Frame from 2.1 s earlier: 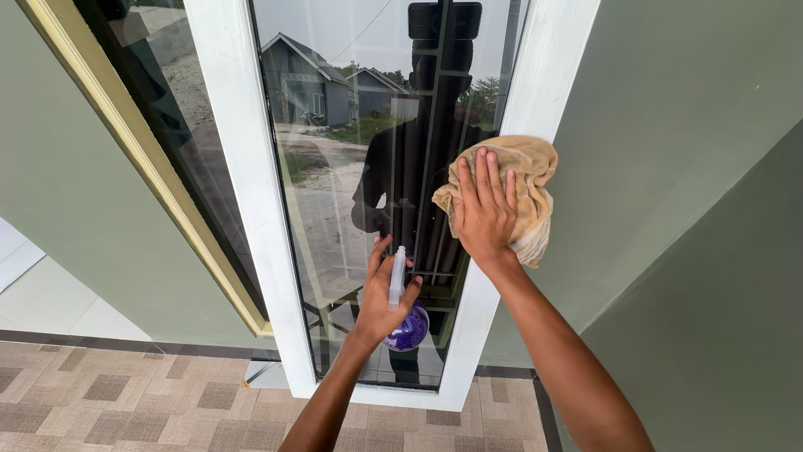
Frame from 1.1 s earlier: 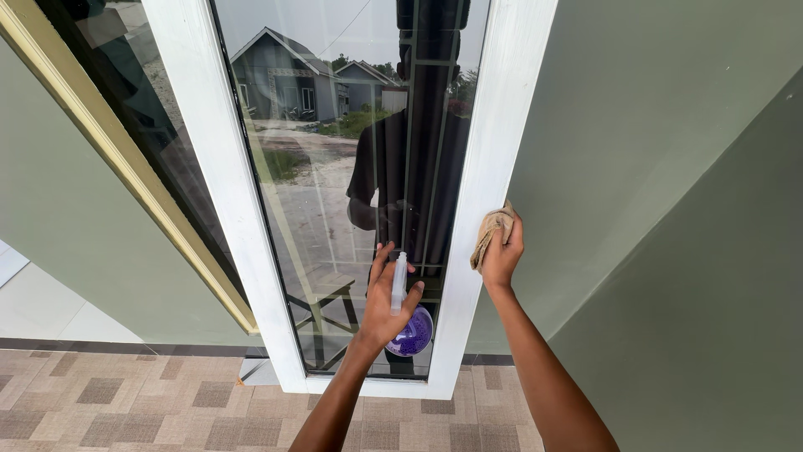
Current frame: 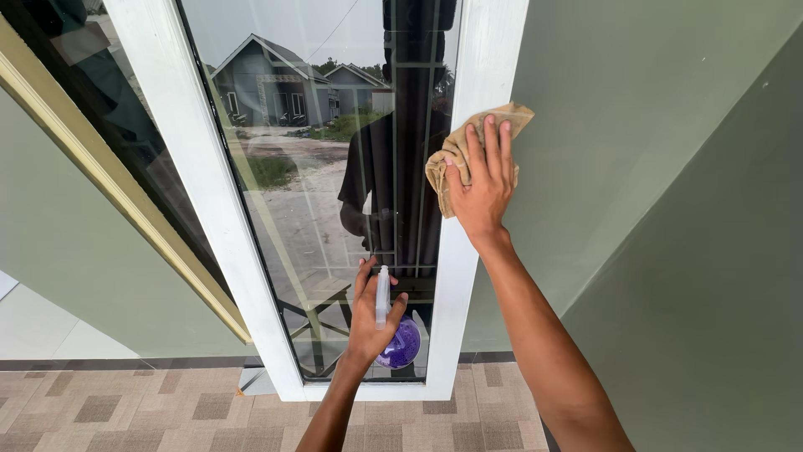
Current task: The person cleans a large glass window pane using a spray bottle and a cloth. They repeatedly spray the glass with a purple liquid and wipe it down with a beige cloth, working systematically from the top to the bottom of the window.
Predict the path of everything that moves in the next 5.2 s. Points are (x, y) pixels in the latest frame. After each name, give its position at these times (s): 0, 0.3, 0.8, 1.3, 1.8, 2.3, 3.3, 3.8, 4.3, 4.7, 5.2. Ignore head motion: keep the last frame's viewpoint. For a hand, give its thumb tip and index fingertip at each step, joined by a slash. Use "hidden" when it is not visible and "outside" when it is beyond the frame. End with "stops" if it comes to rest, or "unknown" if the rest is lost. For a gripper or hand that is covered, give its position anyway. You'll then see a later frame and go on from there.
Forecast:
purple spray bottle: (394, 326) (386, 338) (402, 344) (400, 350) (392, 330) (392, 317) (356, 272) (314, 260) (298, 261) (293, 263) (292, 265)
beige cloth: (474, 157) (485, 222) (468, 268) (460, 247) (468, 157) (449, 219) (415, 125) outside (396, 89) (298, 52) (420, 5)
left hand: (401, 297)/(393, 286) (396, 306)/(387, 296) (413, 312)/(403, 300) (411, 318)/(402, 305) (400, 299)/(391, 287) (401, 288)/(390, 277) (360, 240)/(348, 229) (319, 228)/(309, 218) (305, 230)/(296, 220) (302, 231)/(295, 224) (303, 233)/(297, 228)
right hand: (452, 161)/(469, 131) (490, 201)/(501, 180) (471, 262)/(493, 245) (434, 251)/(437, 224) (433, 167)/(445, 134) (409, 236)/(394, 212) (357, 148)/(347, 102) (323, 21)/outside (343, 90)/(358, 45) (243, 78)/(231, 19) outside

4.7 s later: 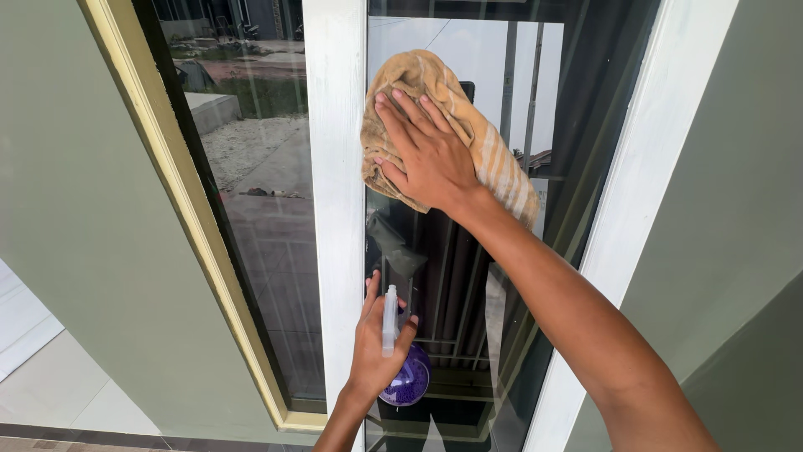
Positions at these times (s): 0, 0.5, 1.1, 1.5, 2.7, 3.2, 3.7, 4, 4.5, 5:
purple spray bottle: (399, 357) (395, 358) (396, 389) (358, 383) (311, 393) (306, 396) (319, 389) (318, 389) (313, 395) (323, 403)
beige cloth: (439, 136) (574, 98) (462, 178) (558, 206) (501, 278) (371, 275) (430, 165) (498, 246) (388, 300) (470, 238)
left hand: (410, 319)/(401, 310) (409, 321)/(400, 314) (407, 350)/(398, 340) (364, 350)/(356, 337) (321, 357)/(312, 345) (322, 358)/(316, 344) (339, 352)/(334, 338) (336, 352)/(332, 337) (330, 357)/(326, 343) (339, 364)/(335, 351)
right hand: (377, 158)/(378, 103) (517, 87)/(550, 42) (411, 185)/(418, 145) (507, 200)/(530, 167) (469, 262)/(492, 238) (343, 280)/(350, 254) (384, 169)/(398, 123) (480, 216)/(507, 194) (375, 284)/(382, 253) (433, 239)/(447, 206)

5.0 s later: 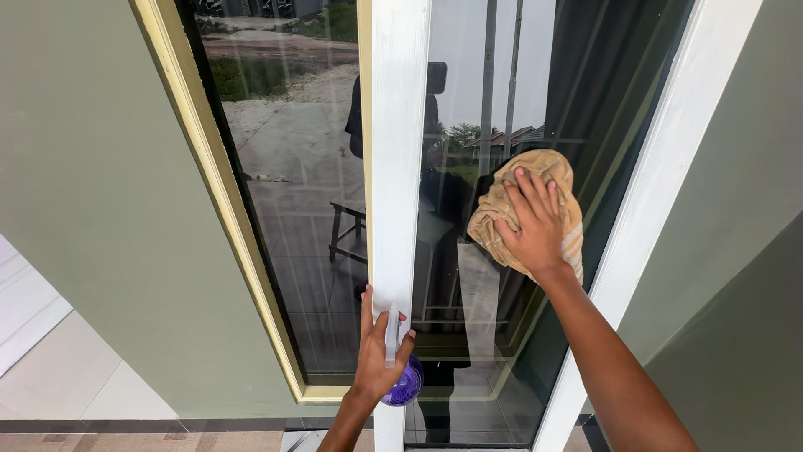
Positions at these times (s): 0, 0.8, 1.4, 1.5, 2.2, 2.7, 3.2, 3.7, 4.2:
purple spray bottle: (398, 367) (400, 400) (407, 403) (409, 401) (387, 408) (386, 425) (384, 427) (380, 435) (381, 421)
beige cloth: (529, 213) (444, 271) (546, 288) (553, 296) (442, 315) (544, 312) (470, 324) (483, 353) (540, 318)
left hand: (410, 331)/(402, 321) (405, 360)/(394, 350) (417, 368)/(405, 354) (419, 368)/(408, 354) (395, 374)/(385, 360) (398, 388)/(388, 373) (397, 389)/(389, 375) (395, 400)/(387, 382) (394, 390)/(383, 368)
right hand: (493, 216)/(507, 184) (417, 274)/(430, 246) (515, 292)/(522, 265) (527, 287)/(549, 263) (416, 321)/(422, 293) (515, 315)/(530, 285) (464, 308)/(501, 304) (458, 366)/(452, 337) (541, 302)/(574, 294)

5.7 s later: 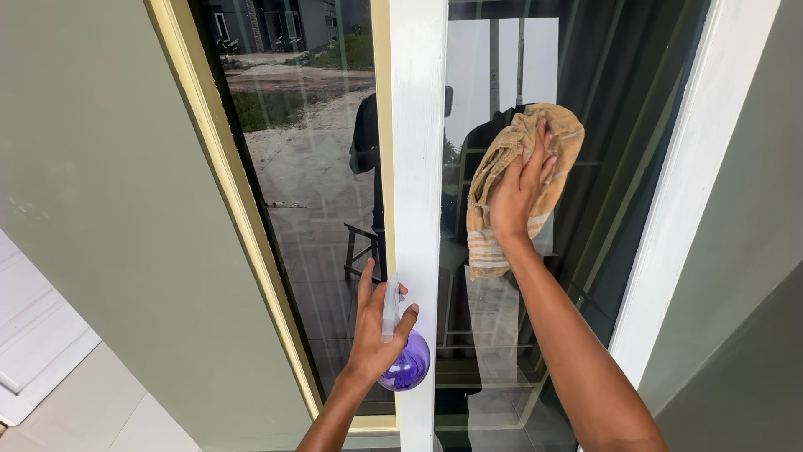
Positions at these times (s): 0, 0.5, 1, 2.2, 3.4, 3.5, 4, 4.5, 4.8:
purple spray bottle: (400, 344) (399, 343) (382, 338) (379, 324) (360, 290) (353, 289) (330, 293) (326, 292) (332, 283)
beige cloth: (521, 178) (500, 228) (484, 140) (525, 149) (451, 41) (453, 38) (417, 173) (414, 240) (429, 137)
left hand: (414, 308)/(405, 295) (415, 306)/(404, 292) (401, 302)/(392, 286) (402, 291)/(396, 275) (383, 267)/(381, 251) (377, 265)/(377, 250) (357, 275)/(360, 258) (352, 273)/(356, 257) (358, 265)/(361, 250)
right hand: (519, 156)/(536, 126) (464, 233)/(468, 201) (477, 116)/(489, 81) (515, 124)/(530, 92) (403, 38)/outside (398, 40)/(401, 8) (370, 194)/(388, 183) (384, 265)/(376, 237) (399, 155)/(410, 110)

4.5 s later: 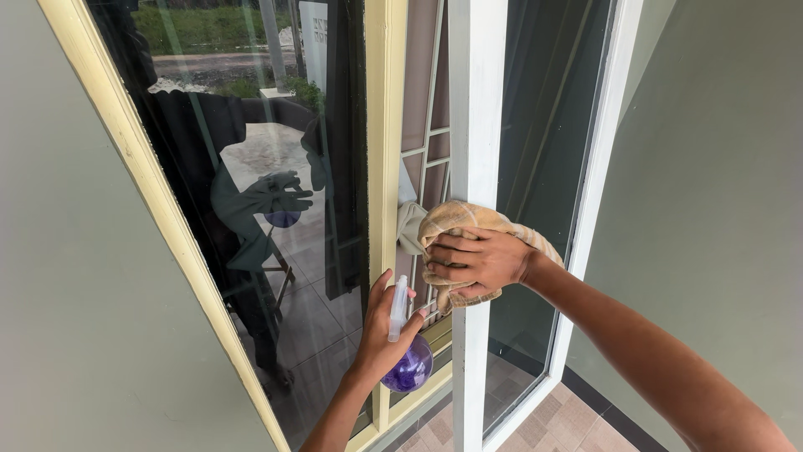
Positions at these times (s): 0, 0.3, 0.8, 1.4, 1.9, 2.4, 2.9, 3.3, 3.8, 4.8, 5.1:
purple spray bottle: (404, 347) (412, 332) (420, 340) (435, 345) (446, 341) (433, 338) (426, 329) (417, 320) (418, 346) (425, 282) (416, 286)
beige cloth: (474, 249) (488, 145) (528, 126) (525, 188) (561, 208) (490, 179) (471, 138) (481, 18) (530, 98) (486, 87) (467, 82)
left hand: (423, 311)/(413, 293) (431, 300)/(420, 284) (431, 305)/(421, 289) (451, 309)/(437, 289) (461, 309)/(448, 289) (446, 305)/(435, 288) (437, 296)/(427, 280) (430, 289)/(420, 273) (432, 312)/(421, 297) (448, 253)/(440, 237) (433, 256)/(425, 237)
right hand: (451, 286)/(430, 263) (454, 172)/(451, 122) (498, 104)/(536, 60) (513, 186)/(523, 154) (572, 177)/(592, 165) (459, 198)/(483, 156) (438, 169)/(446, 123) (447, 37)/outside (523, 96)/(538, 61) unknown

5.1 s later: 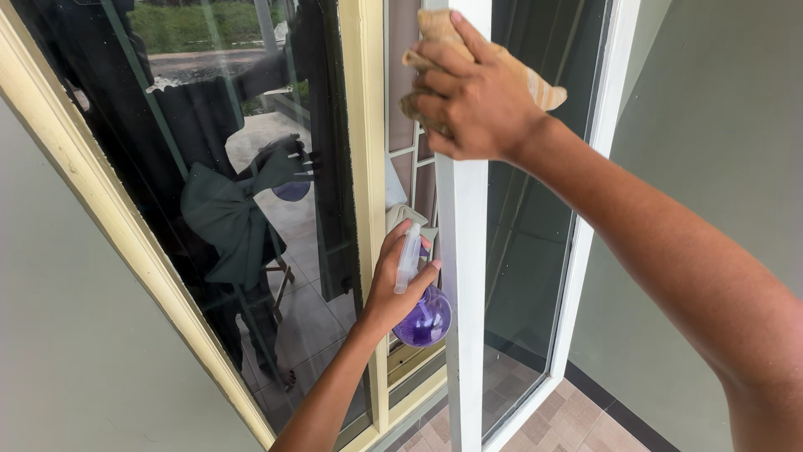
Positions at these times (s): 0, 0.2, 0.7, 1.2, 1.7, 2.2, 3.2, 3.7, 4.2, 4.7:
purple spray bottle: (418, 299) (405, 312) (401, 344) (420, 350) (418, 341) (438, 328) (438, 180) (411, 156) (399, 175) (372, 232)
beige cloth: (470, 73) (474, 146) (496, 250) (508, 338) (499, 235) (539, 234) (527, 11) (513, 127) outside (565, 13)
left hand: (436, 265)/(427, 244) (424, 279)/(414, 254) (424, 307)/(415, 276) (445, 315)/(441, 292) (444, 303)/(440, 286) (460, 293)/(457, 283) (461, 134)/(459, 128) (437, 103)/(431, 99) (427, 122)/(422, 115) (400, 183)/(396, 178)
right hand: (424, 125)/(417, 98) (436, 200)/(426, 174) (458, 289)/(444, 271) (475, 388)/(459, 369) (493, 259)/(494, 223) (543, 212)/(562, 196) outside (521, 83)/(509, 75) outside outside

